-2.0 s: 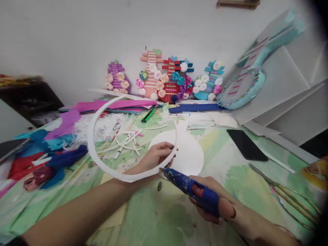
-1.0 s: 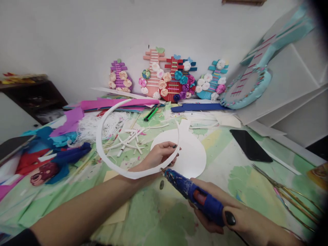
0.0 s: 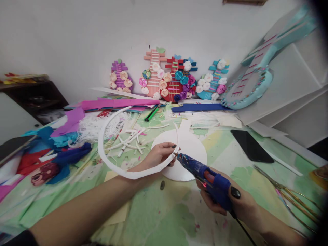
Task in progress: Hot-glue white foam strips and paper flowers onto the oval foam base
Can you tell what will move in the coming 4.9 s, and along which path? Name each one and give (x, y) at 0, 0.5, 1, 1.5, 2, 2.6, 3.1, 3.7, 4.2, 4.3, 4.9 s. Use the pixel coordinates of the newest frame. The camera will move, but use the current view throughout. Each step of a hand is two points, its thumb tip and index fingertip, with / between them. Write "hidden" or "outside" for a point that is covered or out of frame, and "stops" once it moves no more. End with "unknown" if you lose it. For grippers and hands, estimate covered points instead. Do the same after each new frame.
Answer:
blue hot glue gun: (206, 179) (204, 186) (204, 180) (193, 192) (184, 207) (176, 218) (178, 220) (229, 158) (230, 153) stops
white foam strip ring: (138, 142) (136, 142) (136, 141) (136, 146) (130, 149) (125, 152) (118, 147) (131, 132) (186, 144) (185, 145) (182, 151)
left hand: (180, 152)/(179, 150) (182, 154)/(178, 154) (181, 152)/(175, 154) (180, 152)/(178, 150) (176, 148)/(176, 148) (175, 148)/(175, 147) (172, 142)/(171, 142) (157, 130)/(158, 132) (154, 127)/(157, 129) (154, 127)/(157, 129) (164, 133)/(167, 137)
right hand: (228, 191)/(202, 187) (226, 200)/(199, 197) (223, 203)/(194, 172) (208, 225)/(191, 205) outside/(182, 210) outside/(184, 229) outside/(185, 226) (224, 163)/(233, 168) (244, 142)/(233, 139) (226, 140)/(225, 134) (206, 137)/(201, 132)

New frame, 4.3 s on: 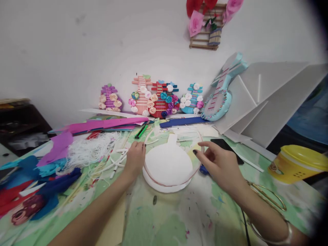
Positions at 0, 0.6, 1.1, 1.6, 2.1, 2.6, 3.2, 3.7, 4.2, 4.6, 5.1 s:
white foam strip ring: (172, 158) (171, 163) (168, 166) stops
left hand: (143, 145)/(147, 146) (154, 149)/(157, 152) (154, 151)/(158, 154) (155, 151)/(157, 155) (155, 151)/(156, 154) (154, 151)/(156, 155) (154, 152)/(155, 155) (154, 152)/(155, 155) (154, 152)/(157, 154) (154, 152)/(157, 154) (155, 152)/(157, 151)
right hand: (198, 151)/(199, 146) (189, 148)/(185, 145) (186, 152)/(182, 149) (185, 152)/(181, 149) (185, 152)/(181, 150) (185, 153)/(181, 151) (186, 154)/(180, 152) stops

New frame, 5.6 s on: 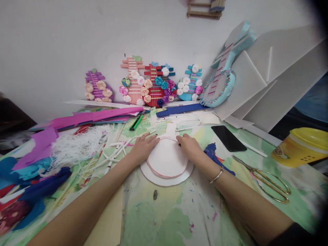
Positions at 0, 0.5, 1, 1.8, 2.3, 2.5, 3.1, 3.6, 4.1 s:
left hand: (154, 145)/(159, 140) (152, 144)/(161, 141) (152, 144)/(161, 140) (152, 145)/(159, 140) (154, 146)/(154, 147) (156, 148)/(156, 149) (168, 159)/(164, 141) (170, 164)/(166, 140) (175, 154)/(167, 135)
right hand: (183, 143)/(179, 143) (183, 144)/(176, 139) (176, 139)/(170, 138) (172, 138)/(170, 138) (169, 138)/(172, 139) stops

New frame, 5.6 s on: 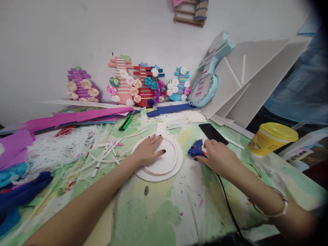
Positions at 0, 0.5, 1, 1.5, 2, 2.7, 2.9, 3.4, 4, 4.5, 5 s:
blue hot glue gun: (197, 150) (202, 149) (202, 152) (195, 143) (191, 141) (194, 149) (192, 147) (183, 140) (178, 136) (177, 136) (180, 137)
right hand: (197, 156)/(203, 151) (209, 158)/(207, 152) (201, 160)/(201, 162) (193, 148)/(188, 148) (190, 147)/(186, 146) (190, 151)/(188, 152) (187, 151)/(186, 152) (180, 144)/(179, 147) (175, 138)/(173, 142) (173, 139)/(174, 142) (176, 140)/(178, 144)

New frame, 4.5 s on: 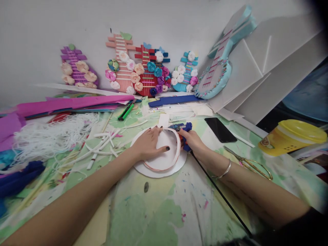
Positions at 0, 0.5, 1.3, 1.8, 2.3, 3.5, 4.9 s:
blue hot glue gun: (182, 129) (185, 131) (189, 134) (193, 136) (196, 139) (201, 144) (186, 130)
right hand: (177, 132)/(178, 136) (180, 134)/(183, 139) (186, 137)/(189, 142) (189, 138)/(191, 144) (193, 140)/(195, 147) (197, 147)/(201, 155) (182, 137)/(180, 134)

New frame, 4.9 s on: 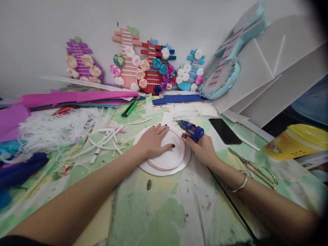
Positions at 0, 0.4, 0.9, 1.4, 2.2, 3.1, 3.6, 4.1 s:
blue hot glue gun: (191, 130) (190, 130) (190, 131) (189, 132) (189, 132) (189, 132) (189, 132) (187, 141)
right hand: (186, 136)/(184, 133) (185, 136)/(183, 135) (185, 137)/(183, 135) (185, 137)/(184, 137) (187, 138)/(185, 136) (186, 138)/(184, 137) (185, 138)/(184, 134) (180, 160)/(181, 139)

